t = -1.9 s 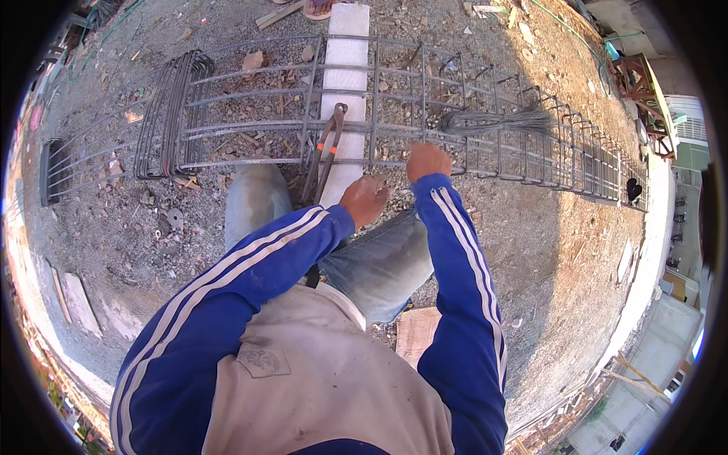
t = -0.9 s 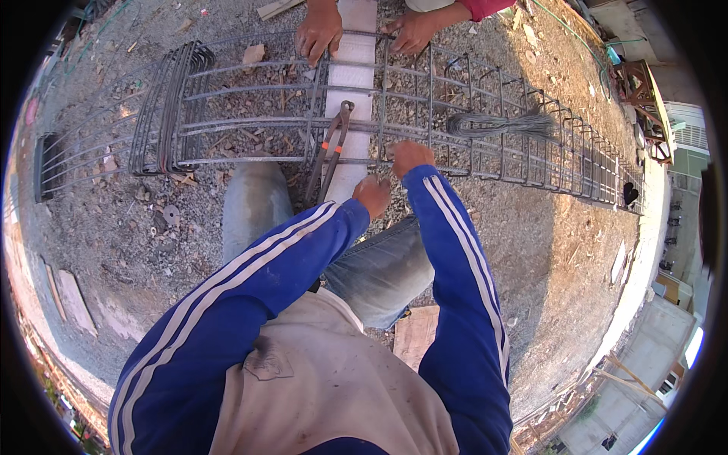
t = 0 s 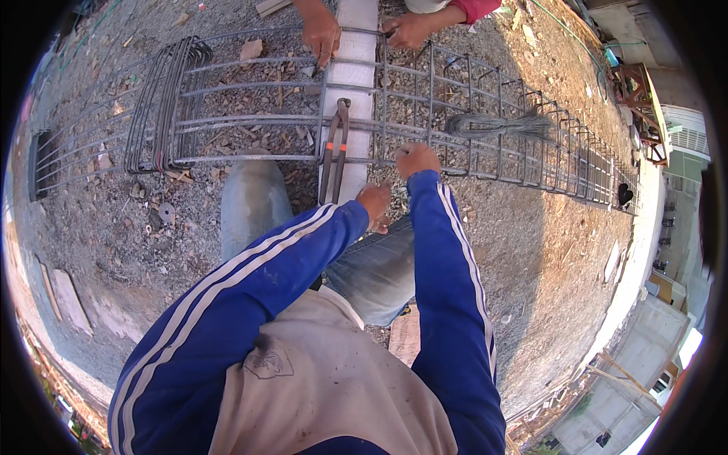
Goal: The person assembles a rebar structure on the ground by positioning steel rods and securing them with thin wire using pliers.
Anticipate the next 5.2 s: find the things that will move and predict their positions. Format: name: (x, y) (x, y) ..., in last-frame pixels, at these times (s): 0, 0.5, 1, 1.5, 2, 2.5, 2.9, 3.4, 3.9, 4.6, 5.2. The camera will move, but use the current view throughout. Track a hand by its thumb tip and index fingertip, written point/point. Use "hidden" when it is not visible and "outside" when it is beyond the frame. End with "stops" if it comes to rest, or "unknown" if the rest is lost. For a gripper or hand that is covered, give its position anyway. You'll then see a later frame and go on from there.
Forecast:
thin piece of tie wire: (389, 168) (381, 167) (374, 164) (373, 166) (373, 161) (371, 161) (374, 162) (372, 163) (368, 154) (375, 160) (375, 159)
left hand: (391, 187)/(387, 189) (384, 177)/(385, 180) (372, 178)/(373, 187) (375, 181)/(374, 181) (367, 159)/(362, 159) (363, 162)/(363, 162) (365, 177)/(363, 176) (366, 165)/(363, 165) (366, 144)/(361, 140) (371, 161)/(367, 165) (378, 151)/(372, 160)
right hand: (399, 153)/(400, 152) (388, 154)/(391, 152) (378, 162)/(381, 158) (374, 156)/(381, 157) (378, 159)/(381, 159) (377, 167)/(381, 159) (380, 159)/(380, 156) (370, 165)/(381, 161) (372, 160)/(377, 165) (374, 160)/(380, 162) (375, 161)/(374, 165)

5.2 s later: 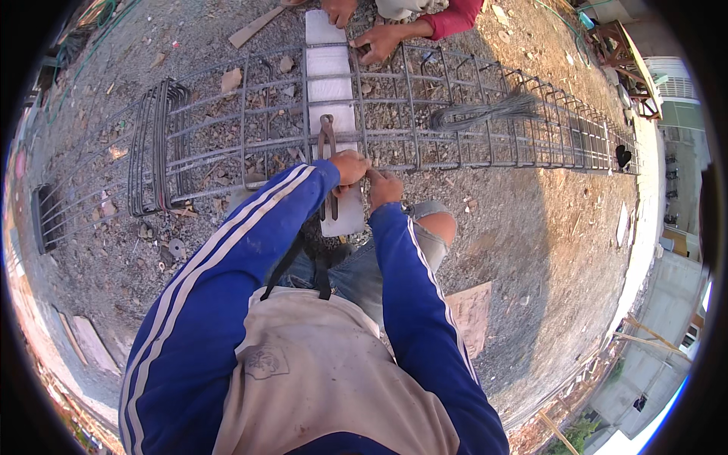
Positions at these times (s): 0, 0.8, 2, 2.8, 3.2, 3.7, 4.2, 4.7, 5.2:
left hand: (370, 160)/(366, 169) (372, 150)/(355, 170) (371, 154)/(353, 172) (364, 170)/(363, 173) (356, 175)/(363, 170) (359, 177)/(358, 172) (369, 177)/(359, 176) (372, 164)/(362, 172) (369, 163)/(359, 169)
right hand: (370, 169)/(370, 173) (367, 170)/(367, 175) (358, 177)/(359, 178) (369, 176)/(372, 183) (371, 189)/(374, 183) (360, 187)/(363, 186) (361, 186)/(363, 186) (376, 176)/(377, 184) (355, 189)/(357, 196)

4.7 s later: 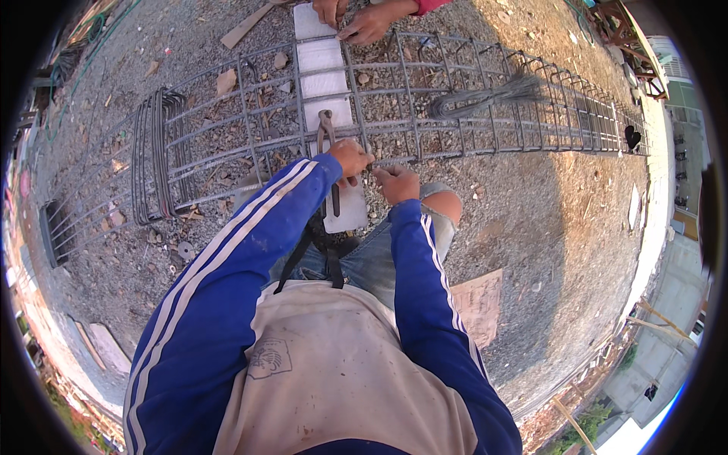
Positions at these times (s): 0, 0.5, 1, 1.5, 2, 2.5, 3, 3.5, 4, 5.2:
thin piece of tie wire: (373, 167) (364, 171) (375, 253) (413, 391) (434, 432) (463, 402) (474, 412) (500, 398) (476, 394) (397, 392)
left hand: (374, 157)/(364, 165) (370, 155)/(361, 162) (366, 220)/(375, 225) (389, 348)/(402, 351) (442, 394)/(447, 397) (429, 380)/(428, 377) (480, 365)/(466, 379) (448, 351)/(455, 368) (470, 341)/(461, 365) (404, 337)/(405, 362)
right hand: (378, 169)/(380, 177) (358, 183)/(361, 190) (382, 299)/(375, 292) outside/(436, 447) (444, 454)/(443, 445) (518, 411)/(501, 410) outside (554, 442)/(528, 432) (461, 442)/(466, 431) outside

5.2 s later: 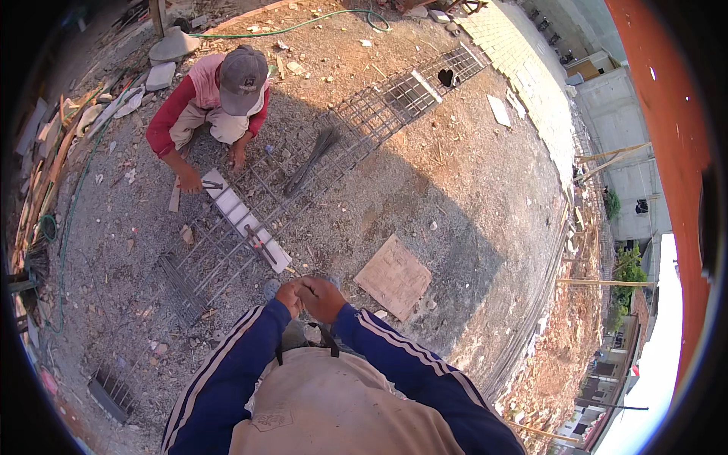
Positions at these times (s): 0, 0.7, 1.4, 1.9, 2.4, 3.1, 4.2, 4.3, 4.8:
pliers with orange-banded handles: (259, 245) (259, 245) (259, 245) (259, 245) (259, 245) (259, 245) (277, 239) (292, 236) (306, 246)
thin piece of tie wire: (297, 280) (306, 275) (304, 307) (330, 277) (345, 290) (353, 319) (303, 265) (306, 262) (296, 250)
left hand: (305, 278)/(311, 285) (306, 270)/(308, 280) (309, 278)/(313, 284) (318, 276)/(314, 288) (326, 272)/(327, 284) (317, 284)/(318, 290) (307, 264)/(310, 263) (302, 262)/(307, 263) (296, 253)/(296, 249)
right hand: (314, 295)/(317, 299) (331, 275)/(332, 283) (307, 319)/(310, 318) (351, 277)/(351, 282) (365, 301)/(371, 304) (393, 361)/(392, 367) (280, 248)/(286, 241) (296, 243)/(300, 242) (316, 250)/(316, 245)

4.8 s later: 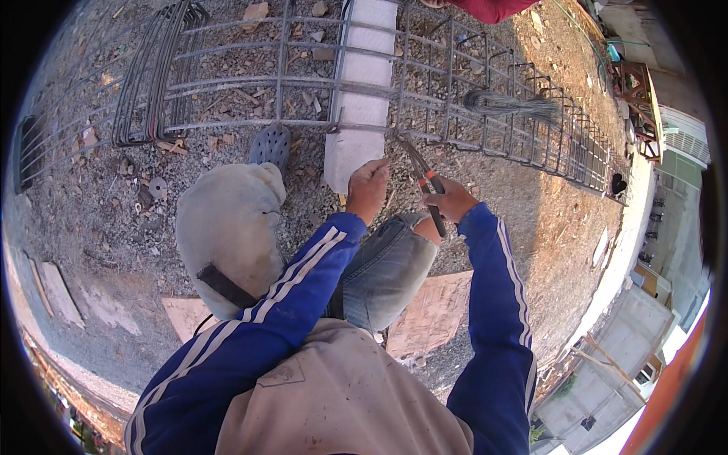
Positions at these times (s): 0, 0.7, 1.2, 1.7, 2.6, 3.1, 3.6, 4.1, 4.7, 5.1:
pliers with orange-banded handles: (427, 180) (402, 183) (403, 184) (407, 183) (394, 170) (407, 184) (434, 165) (402, 179) (398, 182) (397, 204)
thin piece of tie wire: (388, 166) (385, 167) (377, 175) (402, 176) (410, 201) (399, 174) (450, 173) (412, 174) (404, 177) (387, 167)
left hand: (385, 169)/(389, 163) (383, 175)/(386, 170) (380, 173)/(384, 168) (400, 161)/(399, 168) (430, 202)/(404, 176) (412, 160)/(393, 152) (428, 148)/(437, 160) (412, 158)/(417, 170) (413, 165)/(409, 181) (392, 171)/(390, 173)
right hand: (424, 198)/(426, 188) (398, 203)/(405, 194) (393, 200)/(400, 194) (404, 196)/(394, 200) (386, 214)/(398, 206) (396, 204)/(387, 211) (442, 200)/(458, 183) (394, 219)/(392, 228) (375, 224)/(377, 229) (370, 231)/(364, 232)

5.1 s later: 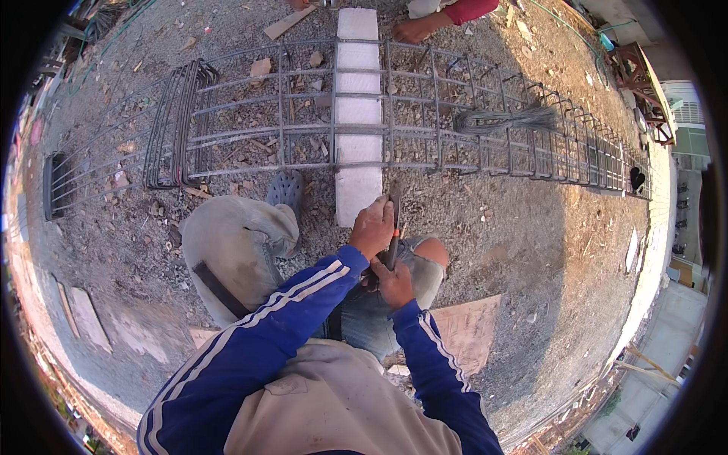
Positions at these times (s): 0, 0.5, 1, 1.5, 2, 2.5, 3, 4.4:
pliers with orange-banded handles: (394, 231) (417, 146) stops
thin piece of tie wire: (384, 198) (332, 179) (359, 170) (374, 195) (368, 189) (362, 157) (347, 161) (338, 170)
left hand: (388, 201)/(389, 204) (328, 185)/(338, 187) (338, 165)/(336, 160) (335, 167)/(323, 167) (331, 161)/(322, 164) (324, 165)/(319, 166) (321, 170)/(319, 171) (336, 193)/(329, 188)
right hand: (373, 259)/(369, 262) (402, 174)/(431, 160) (360, 192)/(353, 191) (374, 214)/(368, 210) (369, 208)/(365, 201) (379, 164)/(374, 156) (362, 150)/(359, 151) (346, 164)/(347, 163)

